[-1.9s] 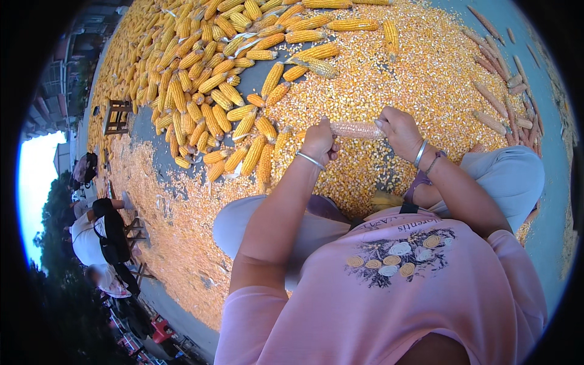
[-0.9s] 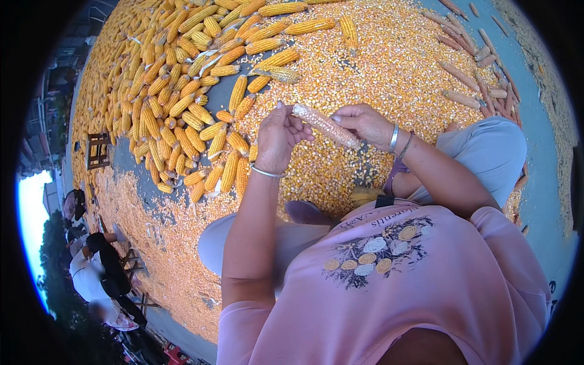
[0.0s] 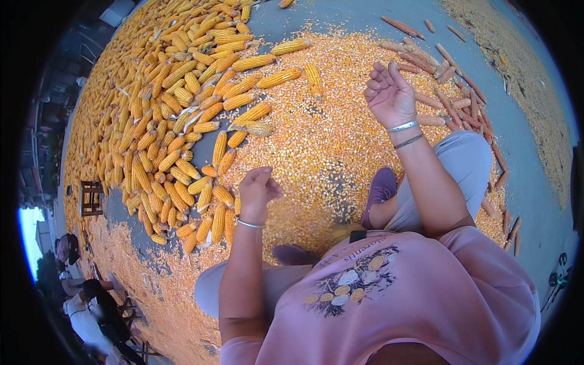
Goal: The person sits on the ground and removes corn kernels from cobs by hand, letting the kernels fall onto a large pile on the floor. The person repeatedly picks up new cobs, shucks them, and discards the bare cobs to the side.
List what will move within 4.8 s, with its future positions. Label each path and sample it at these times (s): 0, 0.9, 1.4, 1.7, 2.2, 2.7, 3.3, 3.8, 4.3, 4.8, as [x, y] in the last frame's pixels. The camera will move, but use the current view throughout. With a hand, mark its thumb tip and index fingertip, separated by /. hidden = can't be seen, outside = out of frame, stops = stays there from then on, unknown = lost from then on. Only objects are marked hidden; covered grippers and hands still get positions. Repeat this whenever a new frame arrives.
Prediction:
bare pinkish corn cob: [344, 144] [430, 73] stops
yellow ear of corn: [289, 47] [289, 47] [289, 47] [289, 47] [287, 44] [286, 47] [260, 65] [235, 116] [256, 159] [294, 155]
left hand: [267, 170]/[271, 169] [187, 221]/[204, 217] [211, 148]/[220, 151] [228, 154]/[225, 153] [224, 142]/[225, 144] [230, 143]/[229, 146] [235, 137]/[232, 139] [198, 110]/[213, 112] [211, 135]/[223, 133] [266, 164]/[277, 166]
right hand: [390, 63]/[376, 66] [314, 160]/[320, 165] [307, 117]/[310, 123] [325, 82]/[330, 84] [302, 46]/[304, 39] [297, 59]/[301, 51] [280, 77]/[271, 73] [264, 138]/[252, 111] [278, 136]/[266, 153] [316, 109]/[310, 124]

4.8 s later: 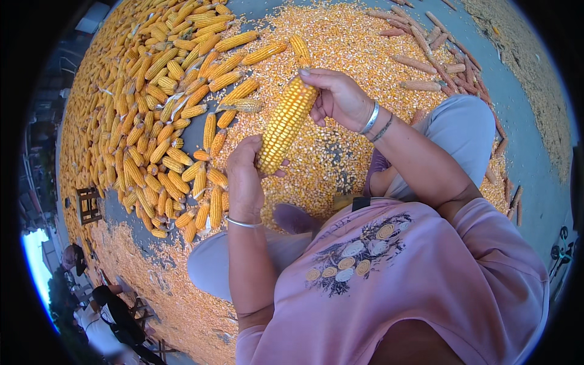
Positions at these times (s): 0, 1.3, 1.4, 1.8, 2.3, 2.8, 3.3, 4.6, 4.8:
yellow ear of corn: [286, 123] [287, 141] [288, 143] [287, 141] [286, 140] [285, 141] [288, 145] stops
left hand: [257, 137]/[269, 138] [293, 163]/[270, 148] [294, 164]/[271, 149] [296, 161]/[284, 154] [296, 161]/[284, 154] [293, 163]/[270, 148] [294, 164]/[271, 151] [293, 160]/[269, 145] [291, 164]/[269, 145]
right hand: [305, 74]/[300, 90] [309, 117]/[294, 113] [311, 120]/[294, 117] [311, 119]/[293, 114] [306, 115]/[291, 112] [306, 112]/[289, 111] [309, 117]/[294, 116] stops

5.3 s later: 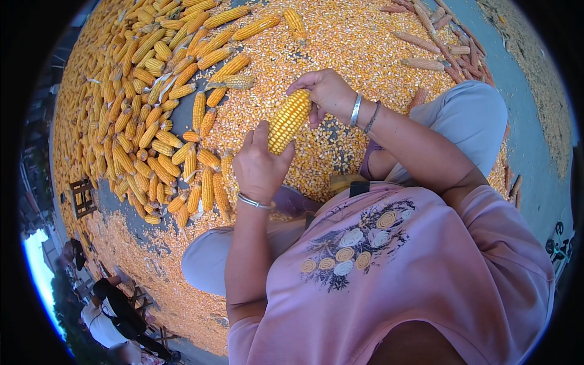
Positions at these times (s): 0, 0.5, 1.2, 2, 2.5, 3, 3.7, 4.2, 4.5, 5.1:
left hand: [288, 143]/[264, 123] [290, 142]/[265, 126] [293, 152]/[273, 137] [294, 140]/[280, 133] [285, 143]/[262, 129] [288, 147]/[268, 136] [292, 146]/[275, 141] [291, 147]/[271, 134] [291, 142]/[267, 132] [288, 140]/[283, 134]
right hand: [310, 99]/[291, 96] [305, 93]/[290, 94] [313, 103]/[296, 102] [304, 89]/[287, 85] [299, 96]/[284, 90] [298, 102]/[288, 97] [304, 92]/[289, 92] [298, 99]/[290, 96] [301, 97]/[288, 90] [296, 88]/[287, 87]

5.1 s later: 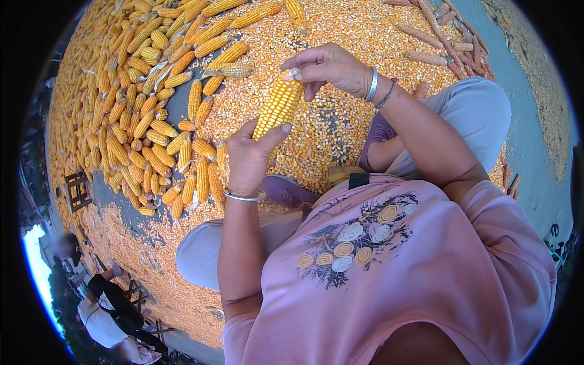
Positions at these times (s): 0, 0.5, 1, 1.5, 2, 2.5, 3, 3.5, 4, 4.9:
yellow ear of corn: [278, 108] [277, 113] [278, 115] [275, 114] [270, 108] [302, 107] [299, 126] [292, 120] stops
left hand: [287, 128]/[281, 122] [287, 131]/[281, 126] [287, 134]/[276, 134] [279, 124]/[275, 129] [265, 115]/[273, 122] [283, 119]/[287, 129] [263, 114]/[271, 126] [257, 113]/[264, 123] [265, 124]/[274, 126] [267, 131]/[275, 126]
right hand: [296, 74]/[287, 73] [293, 92]/[284, 77] [298, 91]/[290, 84] [293, 74]/[288, 74] [288, 74]/[282, 81] [288, 78]/[278, 91] [275, 101]/[272, 113] [278, 101]/[269, 113] [278, 125]/[272, 107] [277, 125]/[270, 105]

